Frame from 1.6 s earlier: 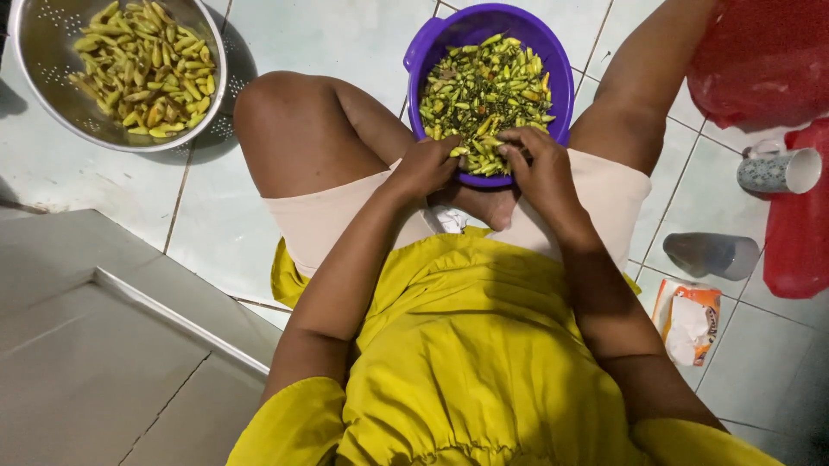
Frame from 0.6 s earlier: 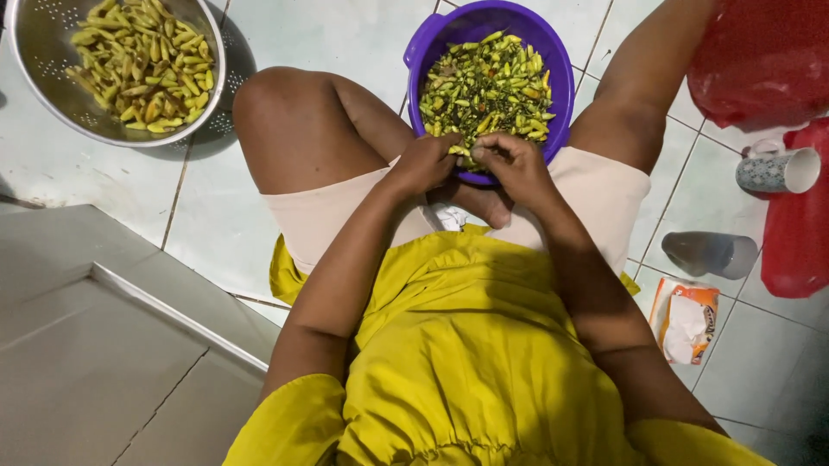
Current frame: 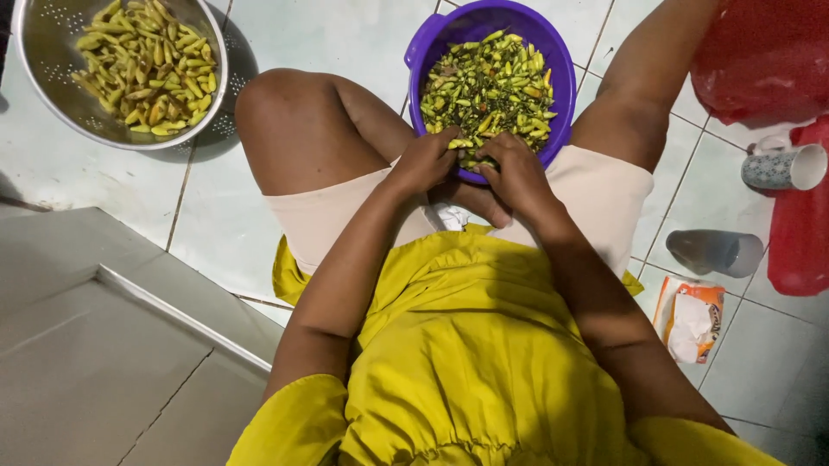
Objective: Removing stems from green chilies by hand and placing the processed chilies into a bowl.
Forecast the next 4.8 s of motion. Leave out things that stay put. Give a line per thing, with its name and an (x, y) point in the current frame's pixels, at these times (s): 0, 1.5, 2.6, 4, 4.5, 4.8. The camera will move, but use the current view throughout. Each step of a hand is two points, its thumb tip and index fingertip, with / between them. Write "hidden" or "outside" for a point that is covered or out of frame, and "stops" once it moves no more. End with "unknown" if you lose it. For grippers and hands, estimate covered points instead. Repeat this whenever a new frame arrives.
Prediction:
right hand: (482, 172)/(479, 159) (456, 150)/(460, 131) (467, 10)/(468, 18) (472, 153)/(479, 129) (513, 121)/(506, 130) (500, 115)/(501, 117)

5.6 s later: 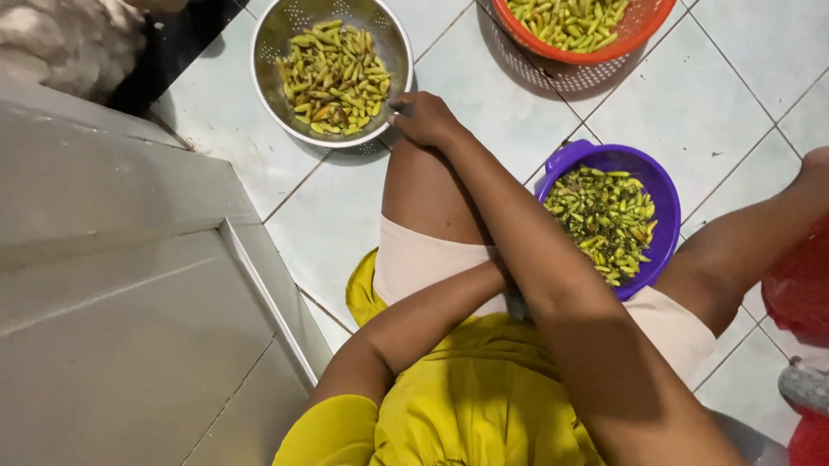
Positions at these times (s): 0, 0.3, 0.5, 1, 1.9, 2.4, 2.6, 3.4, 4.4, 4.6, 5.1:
metal colander of chilies: (332, 69) (350, 67) (376, 78) (374, 61) stops
left hand: (507, 209)/(507, 198) (502, 219)/(499, 209) (522, 231)/(518, 222) (552, 267)/(555, 257) (554, 249)/(564, 233) (552, 256)/(564, 243) (550, 257)/(564, 249) (550, 255)/(558, 245) (551, 259)/(558, 244) (550, 256)/(559, 242) (545, 258)/(555, 244)
right hand: (394, 122)/(396, 105) (414, 99)/(417, 89) (439, 108)/(441, 98) (593, 184)/(592, 172) (585, 263)/(585, 251) (569, 265)/(573, 258) (571, 267)/(575, 259) (569, 263)/(570, 253) (580, 245)/(583, 229) (608, 250)/(604, 237) (563, 267)/(571, 262)

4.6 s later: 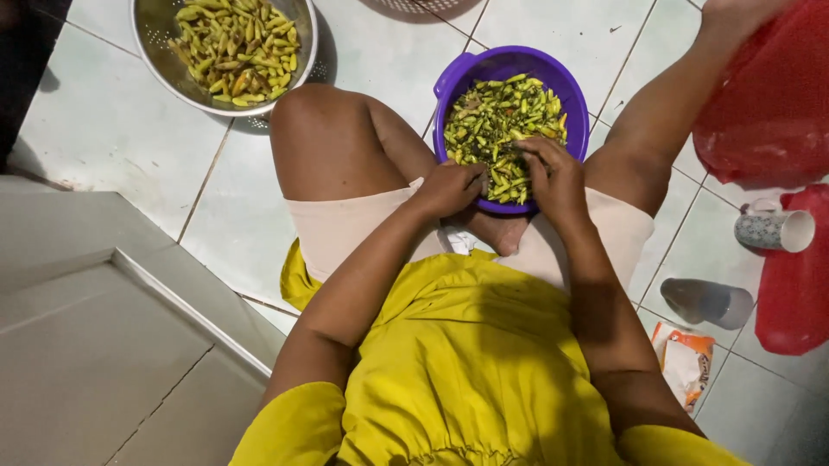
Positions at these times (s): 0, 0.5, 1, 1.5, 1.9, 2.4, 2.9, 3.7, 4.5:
left hand: (480, 184)/(487, 167) (476, 186)/(484, 170) (476, 186)/(487, 172) (476, 185)/(479, 175) (475, 184)/(475, 183) (478, 183)/(481, 168) (479, 183)/(480, 172) (472, 184)/(465, 181) (474, 186)/(464, 186)
right hand: (525, 159)/(517, 147) (490, 190)/(497, 182) (526, 166)/(525, 148) (502, 176)/(499, 164) (549, 77)/(552, 59) (564, 142)/(579, 127) (543, 162)/(546, 149) (489, 165)/(495, 157) (485, 172)/(487, 149)

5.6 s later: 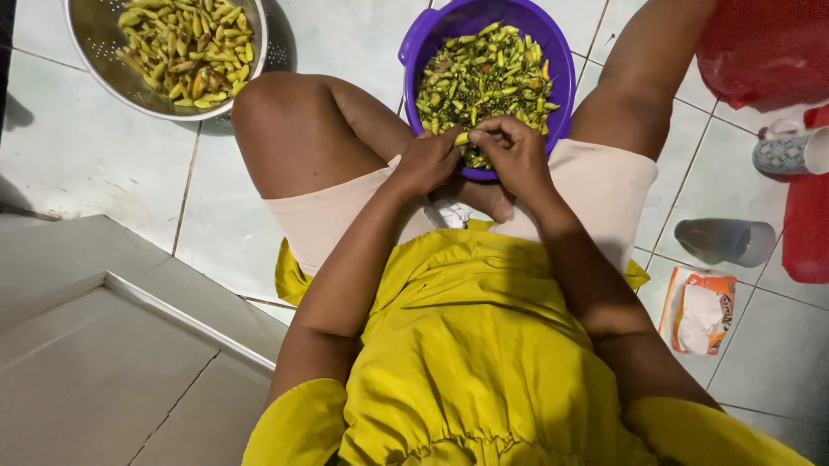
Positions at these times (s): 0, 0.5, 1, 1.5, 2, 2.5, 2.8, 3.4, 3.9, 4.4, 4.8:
right hand: (474, 134)/(476, 130) (491, 158)/(487, 148) (480, 148)/(483, 134) (462, 145)/(468, 138) (467, 139)/(472, 141) (504, 149)/(504, 140) (489, 160)/(493, 148) (508, 142)/(508, 136) (461, 152)/(460, 150) (474, 130)/(472, 133) (489, 151)/(492, 139)

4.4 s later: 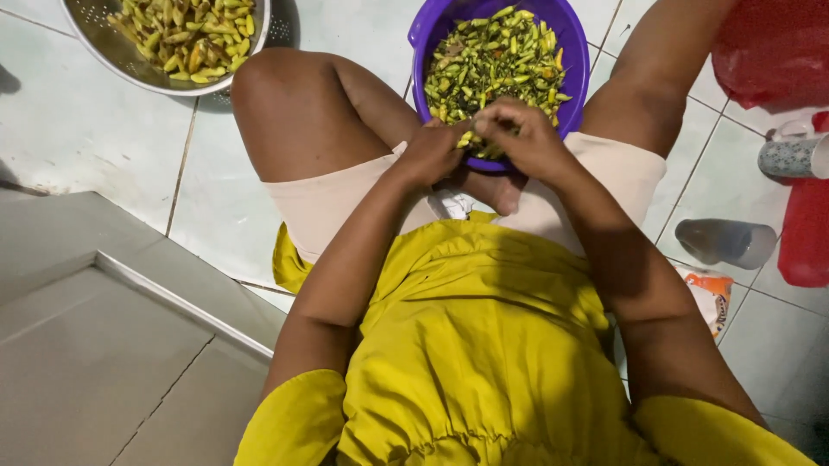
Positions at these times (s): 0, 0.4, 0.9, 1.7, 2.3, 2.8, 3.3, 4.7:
right hand: (484, 120)/(481, 124) (496, 143)/(500, 130) (503, 148)/(503, 137) (476, 151)/(476, 148) (461, 156)/(466, 149) (471, 159)/(472, 152) (552, 109)/(555, 94) (459, 151)/(455, 137)

